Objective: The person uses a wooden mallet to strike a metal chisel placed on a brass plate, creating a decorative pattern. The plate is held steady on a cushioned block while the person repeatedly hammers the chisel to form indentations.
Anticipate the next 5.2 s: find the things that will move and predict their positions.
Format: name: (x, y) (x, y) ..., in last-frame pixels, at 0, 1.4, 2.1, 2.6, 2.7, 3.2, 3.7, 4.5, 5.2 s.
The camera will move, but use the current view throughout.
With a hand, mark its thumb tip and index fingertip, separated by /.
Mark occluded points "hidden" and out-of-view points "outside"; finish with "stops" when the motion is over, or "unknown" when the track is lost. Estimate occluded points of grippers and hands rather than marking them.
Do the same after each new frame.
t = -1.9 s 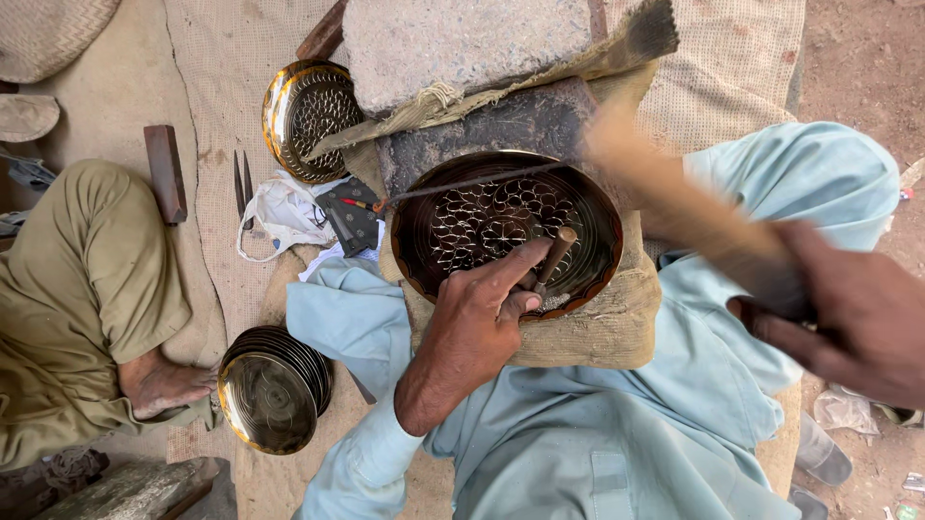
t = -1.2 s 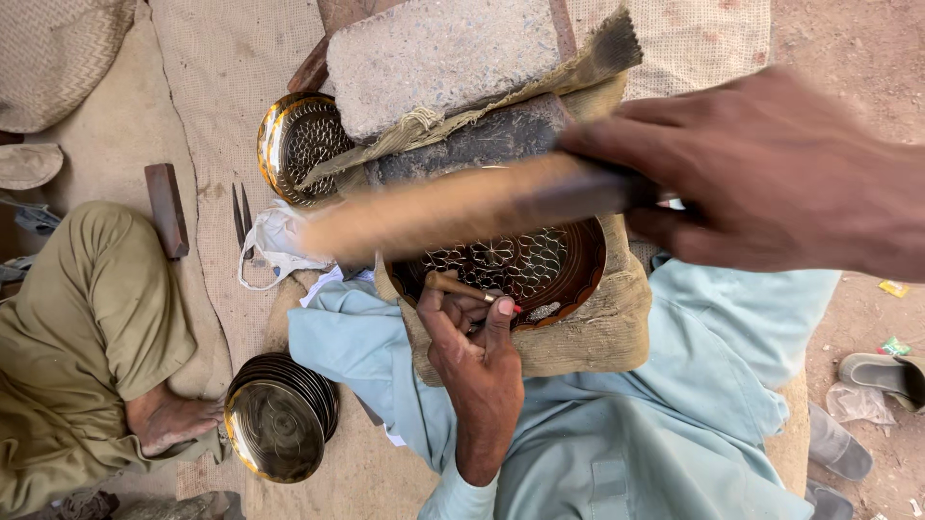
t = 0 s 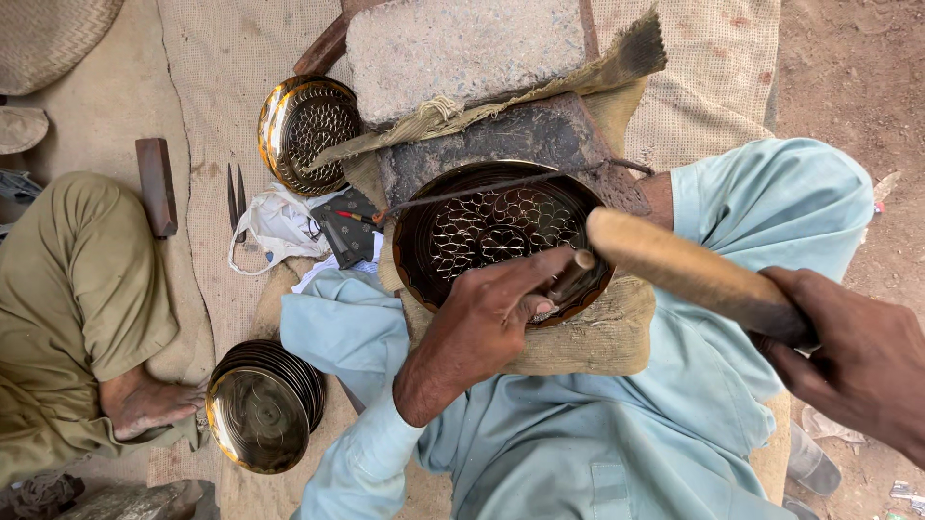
wooden mallet: (704, 277) (505, 171) (705, 276) (765, 207) (783, 164) (593, 209) (493, 216) (563, 141) (686, 252)
small metal chisel: (569, 279) (498, 270) (570, 286) (561, 269) (556, 270) (509, 281) (500, 284) (518, 265) (565, 290)
left hand: (542, 303)/(574, 248) (532, 292)/(492, 254) (545, 304)/(570, 249) (531, 300)/(557, 242) (530, 298)/(556, 239) (529, 299)/(500, 260) (527, 301)/(489, 270) (535, 297)/(509, 247) (543, 305)/(565, 254)
right hand: (754, 339)/(758, 276) (713, 182)/(678, 140) (767, 324)/(765, 269) (787, 273)/(817, 218) (766, 256)/(790, 204) (740, 205)/(682, 146) (667, 172)/(603, 135) (752, 191)/(695, 139) (760, 313)/(770, 257)

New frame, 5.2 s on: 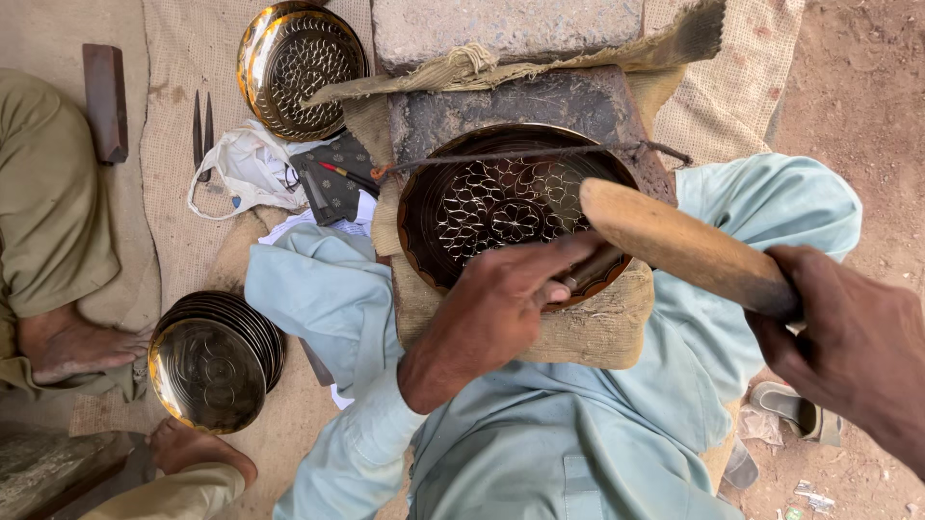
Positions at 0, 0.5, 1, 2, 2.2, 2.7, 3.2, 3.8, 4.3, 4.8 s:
wooden mallet: (691, 250) (618, 194) (680, 256) (583, 207) (528, 168) (634, 215) (670, 300) (707, 271) (627, 226) (516, 180)
small metal chisel: (582, 272) (475, 201) (580, 267) (471, 257) (474, 254) (531, 241) (585, 271) (586, 267) (511, 254) (486, 254)
left hand: (556, 284)/(590, 233) (478, 246)/(474, 171) (537, 284)/(586, 239) (513, 276)/(459, 231) (514, 271)/(463, 226) (525, 273)/(527, 208) (551, 293)/(610, 244) (538, 279)/(607, 231) (524, 273)/(503, 224) (520, 278)/(478, 235)
right hand: (755, 316)/(773, 263) (614, 271)/(649, 252) (667, 325)/(703, 281) (691, 258)/(682, 187) (651, 244)/(640, 174) (718, 273)/(712, 204) (686, 379)/(724, 325) (710, 337)/(748, 300) (756, 265)/(719, 192) (721, 191)/(647, 135)

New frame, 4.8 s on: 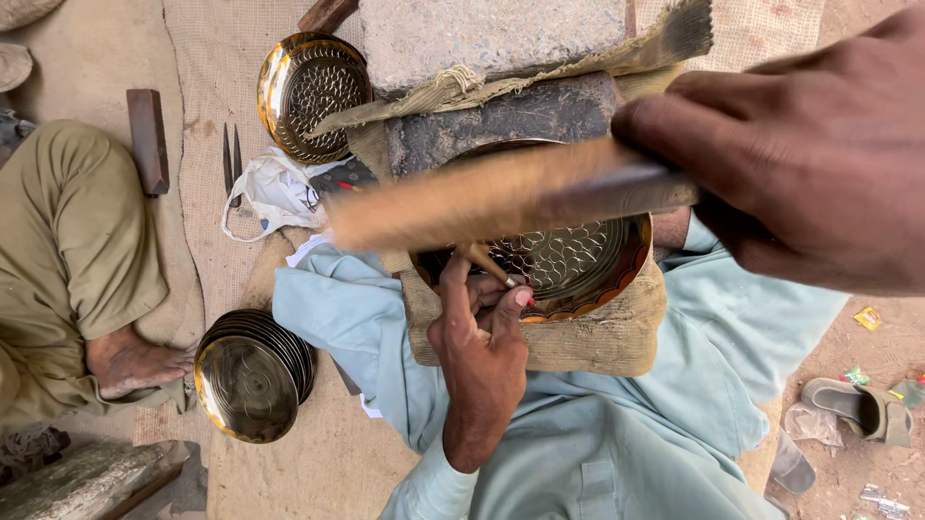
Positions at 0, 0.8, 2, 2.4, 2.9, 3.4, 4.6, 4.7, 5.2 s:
wooden mallet: (513, 194) (808, 310) (606, 203) (508, 170) (697, 254) (729, 312) (512, 185) (493, 165) (644, 206)
small metal chisel: (490, 267) (606, 287) (487, 279) (501, 256) (565, 264) (612, 293) (494, 274) (495, 274) (554, 267)
left hand: (526, 289)/(481, 248) (543, 297)/(614, 258) (531, 291)/(482, 265) (539, 283)/(491, 235) (554, 290)/(563, 225) (567, 301)/(632, 266) (538, 288)/(487, 262) (541, 285)/(492, 266) (560, 290)/(546, 224)
right hand: (730, 196)/(647, 140) (758, 363)/(804, 324) (766, 200)/(710, 124) (727, 166)/(688, 118) (805, 304)/(787, 237) (780, 364)/(799, 324) (712, 169)/(660, 100) (700, 166)/(661, 107) (812, 217)/(770, 158)

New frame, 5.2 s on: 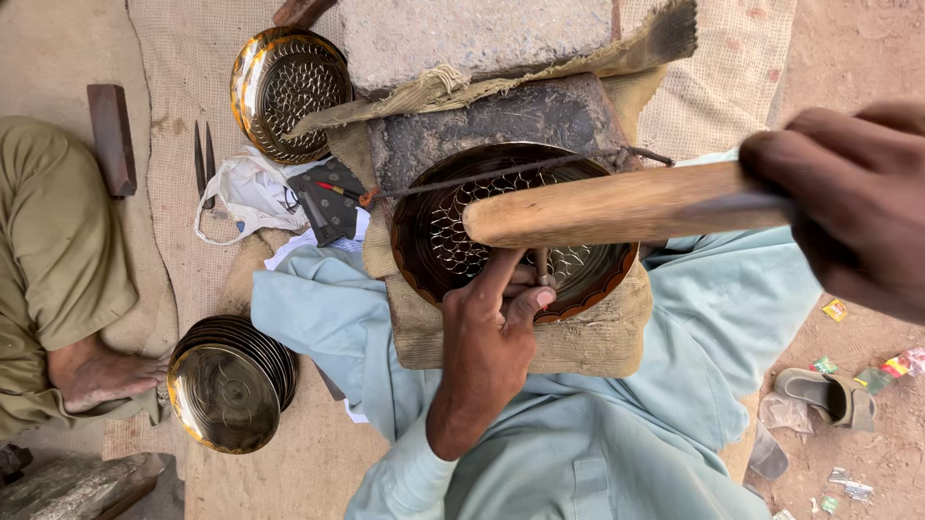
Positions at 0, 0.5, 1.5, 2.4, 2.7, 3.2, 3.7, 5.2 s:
wooden mallet: (629, 205) (789, 284) (644, 176) (656, 134) (705, 230) (795, 202) (714, 104) (756, 195)
small metal chisel: (542, 266) (604, 280) (537, 250) (552, 230) (592, 264) (605, 258) (558, 233) (597, 250)
left hand: (548, 289)/(534, 223) (551, 298)/(608, 247) (545, 271)/(521, 217) (552, 270)/(548, 201) (573, 281)/(607, 222) (565, 270)/(613, 226) (556, 267)/(560, 208) (574, 282)/(601, 228)
right hand: (789, 215)/(750, 157) (783, 318)/(807, 279) (753, 148)/(726, 96) (775, 182)/(753, 112) (792, 247)/(791, 205) (791, 226)/(827, 182) (789, 174)/(795, 92) (794, 225)/(819, 165)

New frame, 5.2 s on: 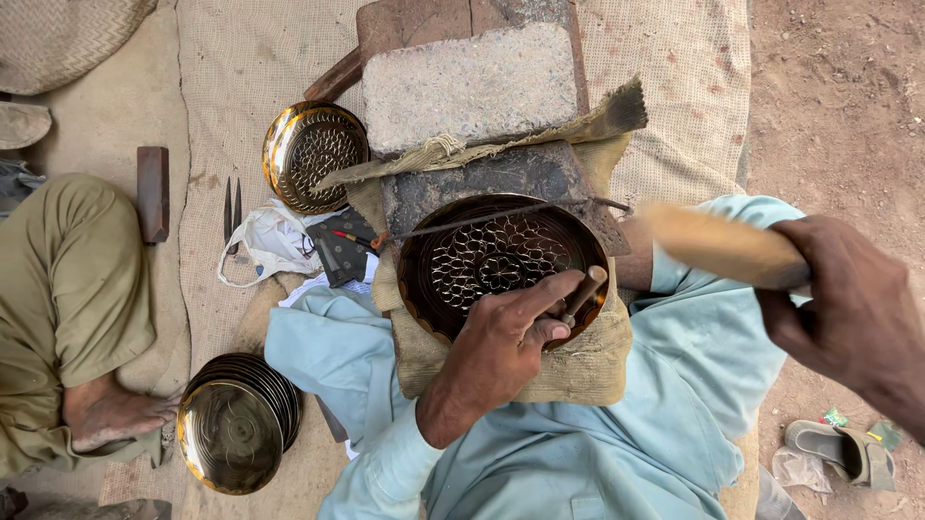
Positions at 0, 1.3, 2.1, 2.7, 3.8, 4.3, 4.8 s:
wooden mallet: (723, 248) (665, 335) (638, 276) (487, 206) (652, 366) (719, 308) (572, 248)
small metal chisel: (581, 295) (565, 323) (486, 289) (478, 290) (567, 314) (558, 296) (466, 292)
left hand: (562, 324)/(583, 275) (530, 345)/(579, 302) (508, 315)/(489, 269) (500, 316)/(465, 266) (530, 326)/(592, 284) (521, 314)/(573, 268) (505, 310)/(466, 286)
right hand: (759, 275)/(772, 223) (655, 391)/(687, 347) (689, 338)/(695, 275) (646, 250)/(622, 200) (663, 421)/(685, 381) (707, 357)/(732, 313) (698, 278)/(669, 209)

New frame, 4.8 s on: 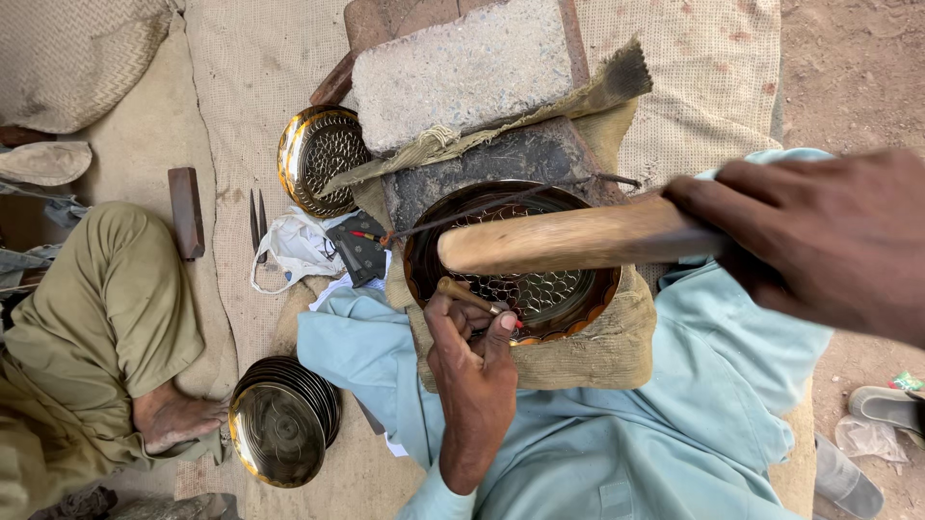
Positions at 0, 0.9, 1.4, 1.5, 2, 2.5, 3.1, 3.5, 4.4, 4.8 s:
wooden mallet: (581, 238) (658, 271) (717, 321) (724, 296) (646, 250) (509, 230) (622, 206) (761, 287) (655, 257) (548, 228)
small metal chisel: (471, 298) (547, 287) (565, 299) (564, 296) (544, 291) (481, 304) (533, 283) (579, 304) (553, 303) (481, 308)
left hand: (513, 312)/(471, 292) (538, 317)/(545, 255) (543, 320)/(579, 270) (539, 315)/(573, 265) (534, 317)/(541, 257) (525, 317)/(472, 291) (541, 317)/(528, 265) (550, 327)/(584, 274) (544, 317)/(559, 266) (525, 320)/(476, 302)
right hand: (723, 258)/(684, 185) (776, 329)/(757, 271) (760, 388)/(766, 329) (768, 368)/(783, 311) (769, 290)/(752, 228) (662, 242)/(651, 177) (752, 276)/(735, 224) (769, 360)/(798, 309) (782, 284)/(751, 217) (694, 210)/(645, 156)

